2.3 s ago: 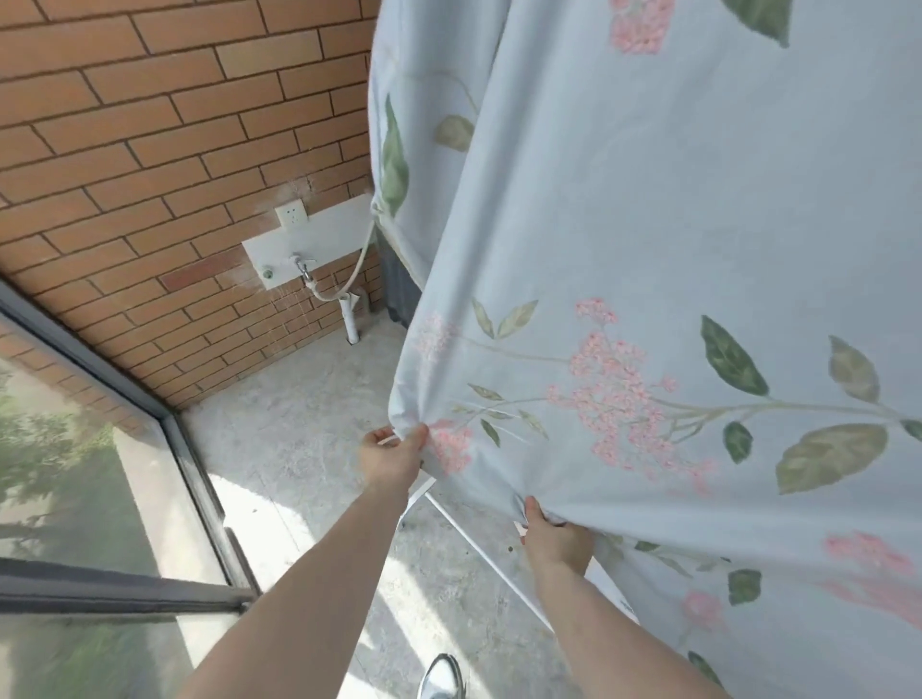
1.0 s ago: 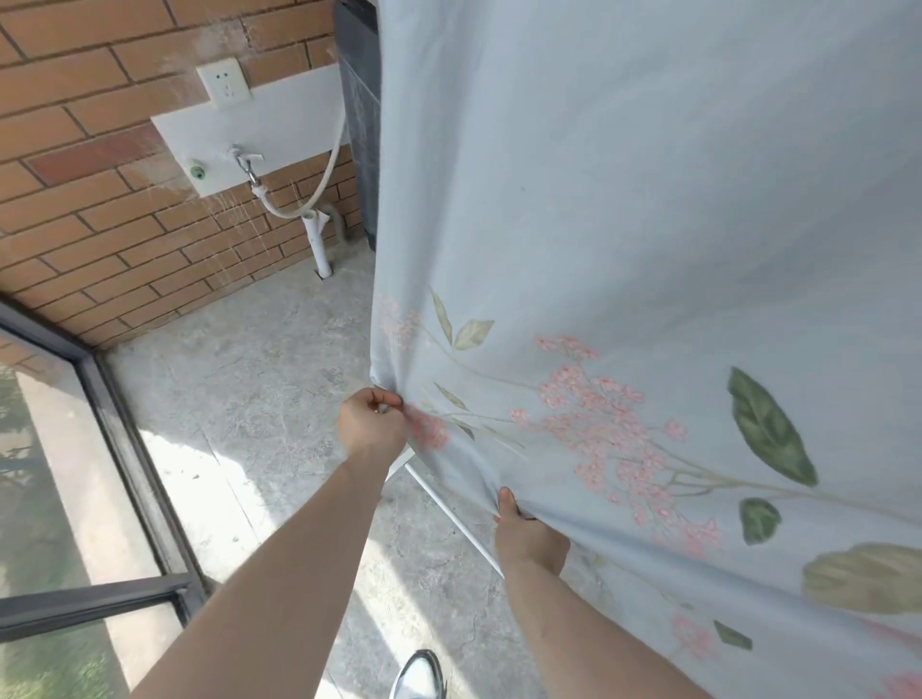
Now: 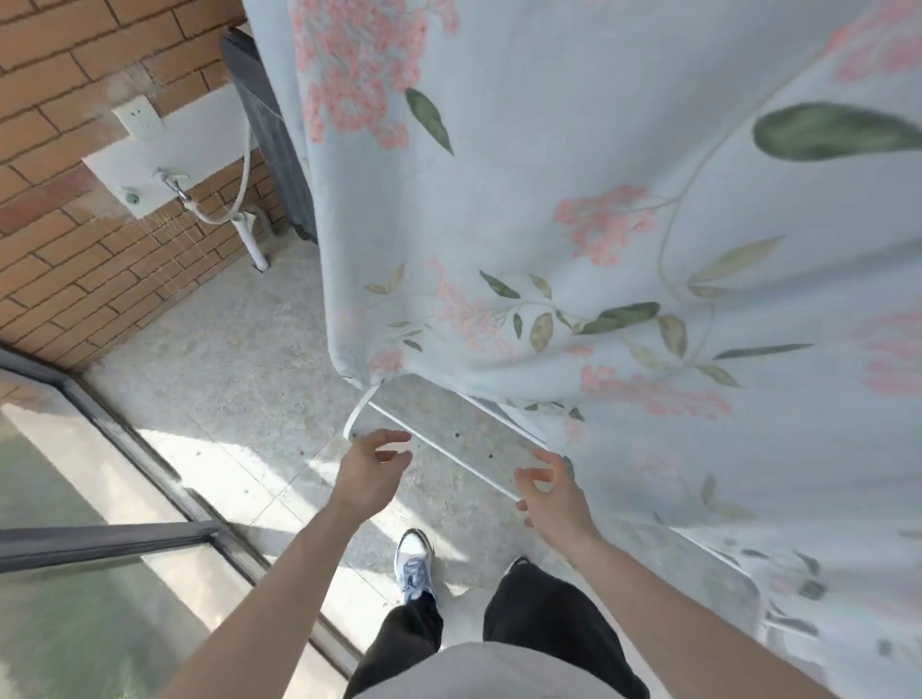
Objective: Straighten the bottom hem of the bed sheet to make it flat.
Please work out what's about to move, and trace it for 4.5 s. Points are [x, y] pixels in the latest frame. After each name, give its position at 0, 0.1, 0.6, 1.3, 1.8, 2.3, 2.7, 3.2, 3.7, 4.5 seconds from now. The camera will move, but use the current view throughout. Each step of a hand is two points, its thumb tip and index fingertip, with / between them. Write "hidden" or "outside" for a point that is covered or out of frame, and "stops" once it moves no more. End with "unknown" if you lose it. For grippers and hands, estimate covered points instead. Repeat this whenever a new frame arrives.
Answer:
light blue floral bed sheet: [619, 259] [619, 259] [619, 259] [619, 259] [619, 259] [619, 259] outside outside outside [597, 236]
left hand: [404, 453]/[408, 439] [432, 463]/[438, 450] [578, 488]/[582, 475] [757, 583]/[753, 565] [824, 654]/[814, 621] outside/[875, 646] outside/[920, 608] outside/[909, 612] [886, 595]/[869, 605] [861, 688]/[848, 670]
right hand: [517, 469]/[529, 452] [541, 481]/[556, 463] [651, 540]/[658, 523] [841, 647]/[840, 638] outside outside outside outside outside outside

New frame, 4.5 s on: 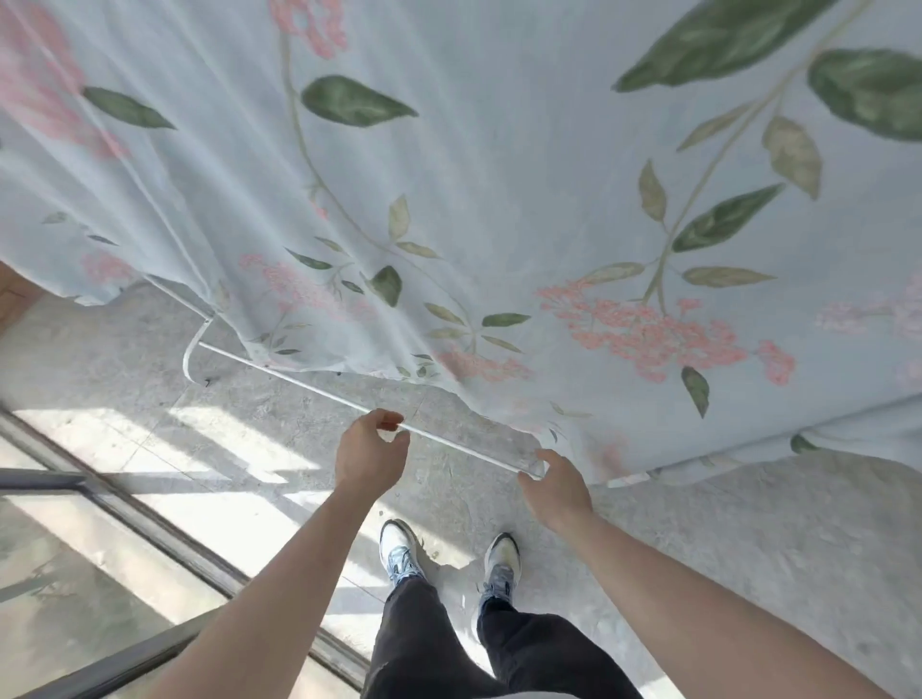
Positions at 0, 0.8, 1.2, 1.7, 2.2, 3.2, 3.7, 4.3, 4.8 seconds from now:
light blue floral bed sheet: [490, 209] [490, 209] [490, 209] [490, 209] [490, 209] [264, 188] [267, 204] [275, 223] [277, 224]
left hand: [404, 430]/[401, 419] [120, 416]/[119, 404] [75, 364]/[77, 358] [48, 296]/[57, 297] [121, 267]/[131, 276] [163, 282]/[168, 286] [170, 277]/[170, 284] [183, 283]/[186, 297] [190, 290]/[187, 303]
right hand: [521, 471]/[535, 450] [252, 421]/[286, 387] [172, 361]/[206, 336] [130, 303]/[170, 292] [150, 280]/[190, 277] [192, 270]/[205, 278] [220, 292]/[228, 302] [234, 302]/[239, 312] [240, 309]/[242, 321]

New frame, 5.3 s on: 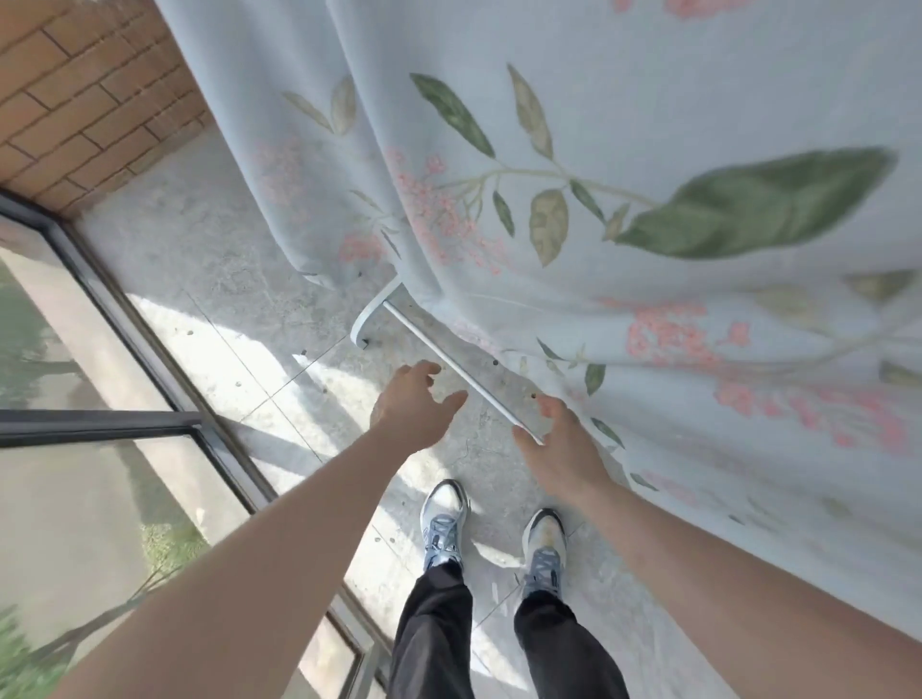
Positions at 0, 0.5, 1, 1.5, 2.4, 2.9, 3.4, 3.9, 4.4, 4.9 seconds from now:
left hand: [463, 387]/[435, 365] [527, 572]/[491, 519] outside/[517, 606] outside outside outside unknown
right hand: [516, 422]/[539, 393] [621, 614]/[640, 522] outside/[768, 671] outside outside outside unknown

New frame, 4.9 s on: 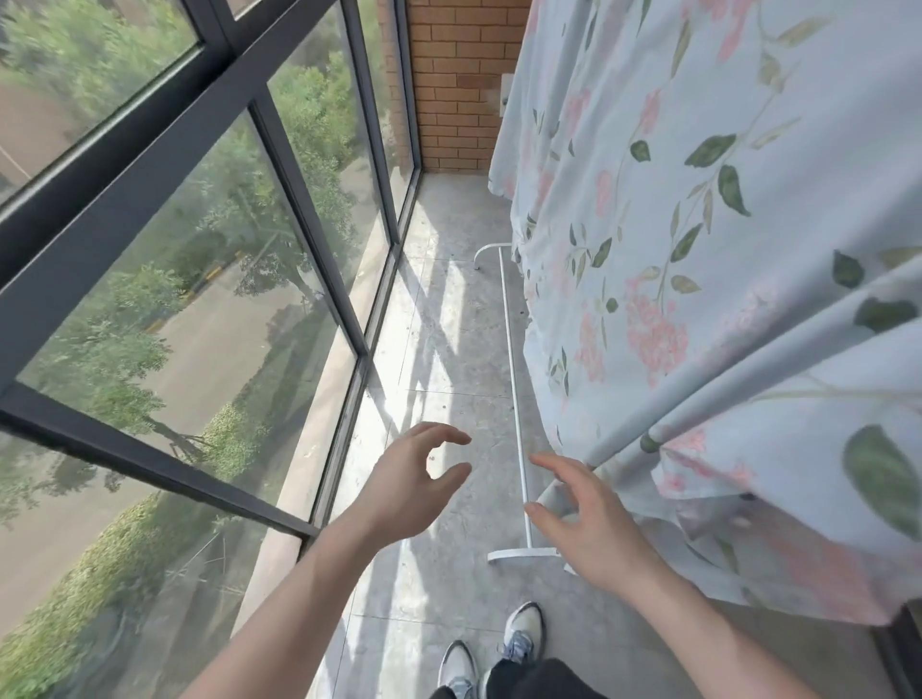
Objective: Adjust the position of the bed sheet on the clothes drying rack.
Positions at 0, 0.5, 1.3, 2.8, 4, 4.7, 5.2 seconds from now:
light blue floral bed sheet: [691, 274] [691, 274] [691, 274] [565, 287] [571, 268] [565, 223] [544, 247]
left hand: [466, 460]/[470, 439] [483, 499]/[489, 476] outside outside outside outside [900, 403]/[854, 420]
right hand: [529, 503]/[528, 456] [566, 560]/[552, 517] outside outside outside outside outside

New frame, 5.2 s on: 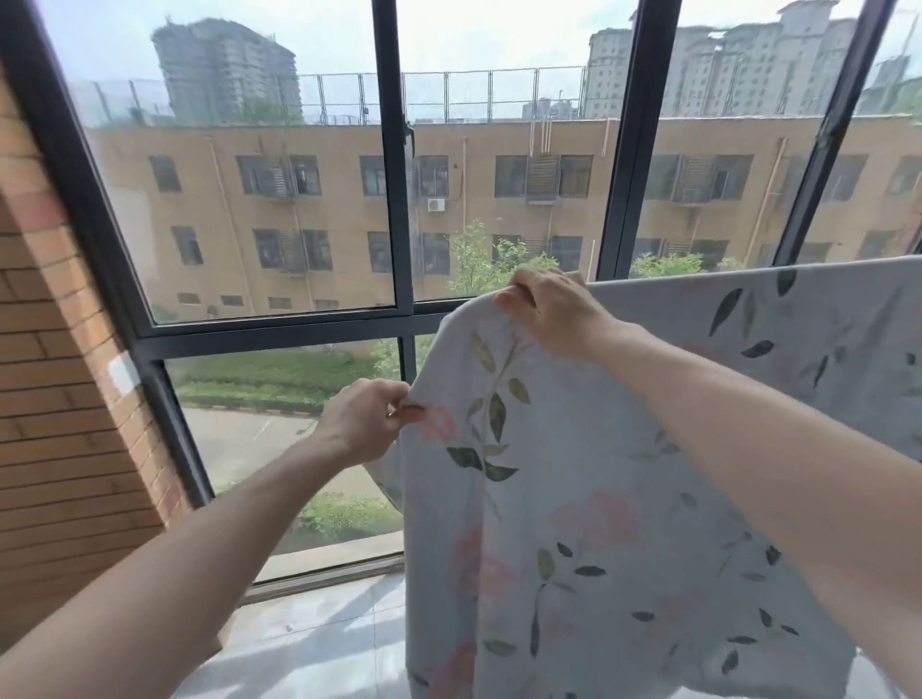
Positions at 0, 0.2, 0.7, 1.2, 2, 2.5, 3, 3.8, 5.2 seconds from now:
light blue floral bed sheet: [634, 476] [605, 460] [615, 450] [613, 448] [640, 442] [637, 403] [641, 442] [641, 442] outside
left hand: [425, 409]/[420, 410] [409, 387]/[406, 391] [417, 363]/[412, 365] [413, 344]/[413, 349] [462, 313]/[475, 303] [582, 310]/[587, 273] [744, 311]/[733, 274] outside outside
right hand: [501, 290]/[514, 305] [475, 278]/[490, 295] [530, 314]/[529, 282] [532, 283]/[529, 280] [544, 306]/[532, 277] [673, 353]/[678, 302] [905, 358]/[913, 310] outside outside

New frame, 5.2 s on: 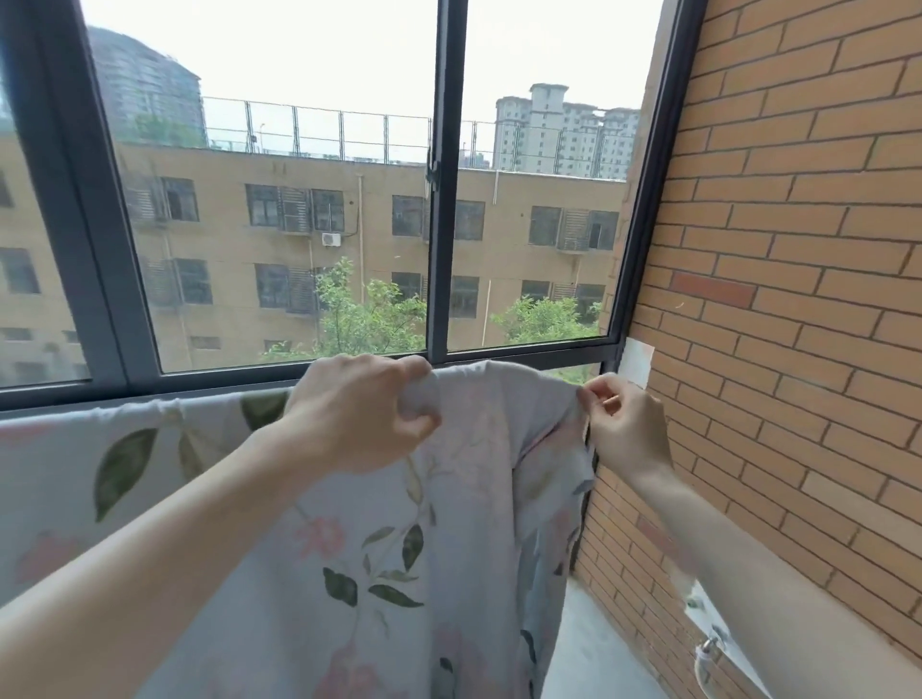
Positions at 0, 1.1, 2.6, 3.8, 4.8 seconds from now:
light blue floral bed sheet: [360, 548] [368, 594] [377, 552] [335, 554] [317, 565]
left hand: [444, 402]/[432, 371] [530, 411]/[516, 363] [469, 358]/[463, 361] [443, 381]/[397, 396] [431, 392]/[377, 395]
right hand: [580, 391]/[579, 404] [550, 472]/[544, 499] [566, 405]/[563, 408] [555, 391]/[531, 410] [495, 358]/[514, 398]

